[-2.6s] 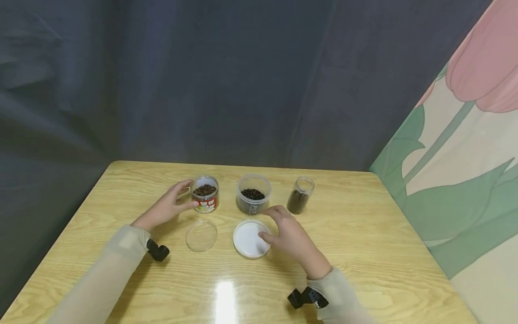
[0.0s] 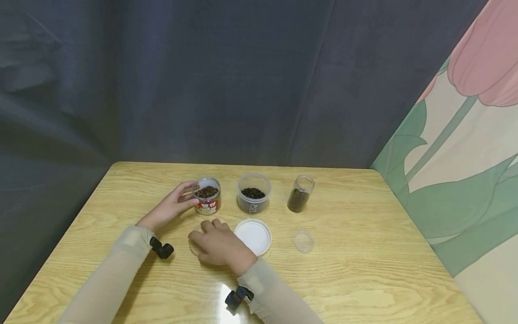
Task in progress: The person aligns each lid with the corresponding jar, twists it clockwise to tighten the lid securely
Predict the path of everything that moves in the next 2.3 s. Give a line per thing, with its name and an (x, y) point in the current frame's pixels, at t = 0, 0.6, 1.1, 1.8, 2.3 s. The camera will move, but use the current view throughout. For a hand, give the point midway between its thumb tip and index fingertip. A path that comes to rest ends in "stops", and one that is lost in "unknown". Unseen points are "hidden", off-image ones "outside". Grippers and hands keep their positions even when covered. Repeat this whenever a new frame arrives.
clear jar with red label: (207, 196) (206, 200) (205, 203) (205, 209) (204, 212)
large clear plastic lid: (202, 241) (207, 244) (217, 232) (221, 214) (223, 210)
left hand: (203, 190) (201, 195) (202, 198) (201, 204) (200, 207)
right hand: (200, 246) (203, 244) (214, 225) (220, 210) (221, 203)

